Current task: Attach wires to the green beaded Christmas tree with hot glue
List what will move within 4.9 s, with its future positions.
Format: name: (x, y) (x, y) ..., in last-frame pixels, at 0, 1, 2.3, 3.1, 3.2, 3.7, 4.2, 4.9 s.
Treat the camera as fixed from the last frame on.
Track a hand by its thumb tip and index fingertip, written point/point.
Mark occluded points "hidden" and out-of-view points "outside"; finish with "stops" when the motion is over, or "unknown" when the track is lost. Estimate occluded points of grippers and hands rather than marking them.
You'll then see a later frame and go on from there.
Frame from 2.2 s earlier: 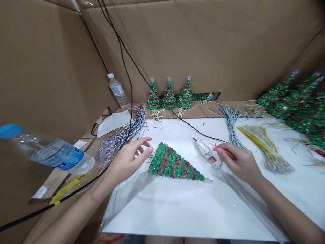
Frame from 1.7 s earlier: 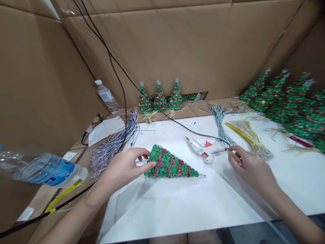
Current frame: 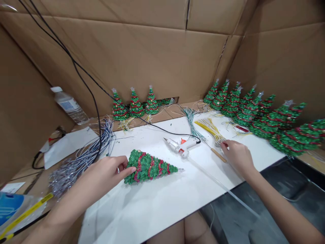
green beaded Christmas tree with red garland: (149, 167) (149, 166) (144, 155) stops
wooden-handled awl: (216, 152) (216, 152) (216, 152) (216, 152) (215, 152) (213, 153) (201, 159) (166, 171)
yellow and white LED wire: hidden (238, 136) (239, 127) (166, 182) (164, 182) (161, 182) (158, 181) (158, 183)
left hand: (136, 168)/(123, 177) (139, 165)/(130, 169) (134, 160)/(127, 152) (164, 190)/(169, 186) (162, 186)/(167, 185) (159, 182)/(165, 185) (157, 181)/(158, 187) (156, 184)/(156, 190)
right hand: (223, 144)/(223, 146) (238, 140)/(239, 141) (254, 131)/(248, 130) (182, 172)/(180, 173) (192, 160)/(191, 161) (211, 154)/(218, 159) (196, 156)/(202, 160) (165, 165)/(176, 173)

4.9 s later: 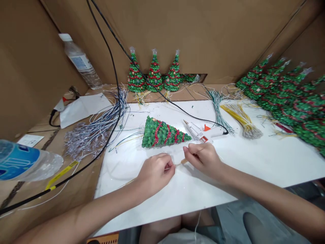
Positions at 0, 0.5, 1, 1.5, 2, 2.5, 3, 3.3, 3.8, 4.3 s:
wooden-handled awl: (190, 158) (194, 163) (195, 154) (194, 155) (187, 158) (188, 160) (195, 153) (190, 154) (191, 156) (186, 162)
left hand: (171, 166)/(171, 173) (172, 166)/(171, 172) (173, 166)/(175, 170) (171, 166)/(172, 172) (170, 166)/(172, 173) (170, 165)/(172, 173) (174, 163)/(176, 167) (172, 162)/(173, 168) stops
right hand: (190, 151)/(205, 164) (189, 153)/(205, 166) (183, 154)/(191, 161) (182, 149)/(196, 161) (181, 153)/(196, 163) (181, 154)/(194, 165) (186, 148)/(199, 160) (182, 150)/(195, 159) (180, 153)/(194, 162) (180, 155)/(194, 165)

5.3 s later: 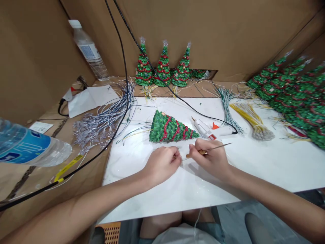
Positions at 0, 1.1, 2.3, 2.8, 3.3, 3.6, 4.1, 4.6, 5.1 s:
wooden-handled awl: (202, 152) (198, 153) (201, 152) (197, 156) (206, 157) (239, 141) (251, 135) (249, 139) (247, 143)
yellow and white LED wire: (181, 159) (180, 159) (183, 162) (183, 161) (184, 163) (185, 163) (185, 163) (185, 162) (190, 161)
left hand: (176, 158)/(178, 163) (176, 158)/(178, 164) (179, 162)/(178, 165) (177, 163)/(179, 164) (179, 163)/(179, 165) (181, 162)/(180, 164) (181, 162)/(180, 164) (181, 163)/(181, 165) (188, 161)/(185, 165)
right hand: (189, 148)/(204, 157) (189, 149)/(203, 157) (192, 150)/(203, 158) (189, 154)/(202, 161) (195, 150)/(210, 162) (229, 134)/(237, 145) (246, 135)/(248, 130) (241, 134)/(239, 132) (198, 163)/(202, 167)

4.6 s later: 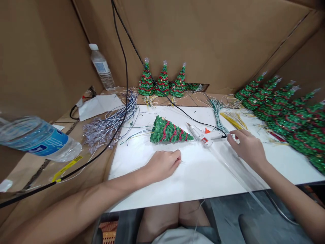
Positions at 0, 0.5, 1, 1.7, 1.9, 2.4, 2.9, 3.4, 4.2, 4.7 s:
yellow and white LED wire: (181, 161) (185, 156) (175, 112) (191, 116) (193, 128) (192, 139) (189, 149) (190, 142) (183, 145) (185, 140)
left hand: (178, 161)/(178, 163) (183, 156)/(181, 159) (160, 117)/(162, 122) (166, 121)/(168, 127) (168, 124)/(168, 130) (152, 114)/(150, 125) (156, 117)/(154, 132) (159, 121)/(150, 136) stops
right hand: (228, 137)/(228, 136) (192, 157)/(195, 162) (224, 123)/(219, 119) (182, 117)/(190, 127) (172, 123)/(179, 133) (171, 130)/(177, 137) (169, 135)/(175, 143) (167, 131)/(174, 138) (167, 136)/(173, 139) (170, 132)/(173, 138)

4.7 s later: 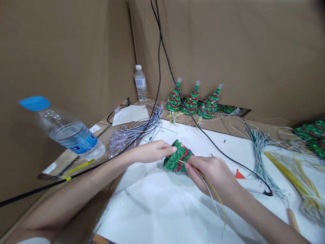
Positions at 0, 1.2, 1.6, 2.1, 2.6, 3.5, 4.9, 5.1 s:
yellow and white LED wire: (207, 186) (212, 166) (215, 181) (209, 184) (206, 185) (188, 166) (181, 164) (180, 164)
left hand: (180, 150)/(166, 159) (181, 150)/(170, 162) (181, 151)/(174, 163) (182, 152)/(174, 161) (182, 152)/(170, 160) (181, 153)/(167, 160) (181, 154)/(167, 163) (181, 154)/(167, 163)
right hand: (189, 166)/(191, 174) (197, 163)/(196, 159) (197, 170)/(192, 170) (202, 177)/(192, 181) (199, 179)/(190, 181) (196, 175)/(190, 180) (187, 167)/(182, 168) (186, 165)/(181, 168)

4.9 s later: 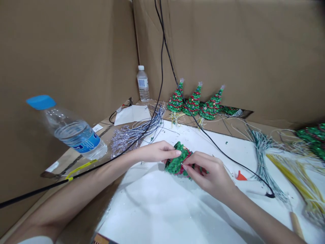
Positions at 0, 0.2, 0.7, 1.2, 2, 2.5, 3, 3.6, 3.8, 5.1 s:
green beaded Christmas tree with red garland: (183, 160) (182, 160) (182, 159) (183, 160) (190, 166) (193, 167) (192, 164) stops
white hot glue gun: (239, 183) (239, 183) (239, 183) (239, 183) (235, 183) (242, 183) (249, 182) (223, 191) (222, 198) (224, 197)
right hand: (189, 167)/(184, 169) (189, 166)/(184, 169) (187, 170)/(183, 169) (183, 176)/(183, 166) (256, 182)/(240, 170) (260, 187)/(242, 175) (227, 177)/(230, 178) (224, 188)/(220, 179) (225, 187)/(221, 182) (229, 184)/(221, 179)

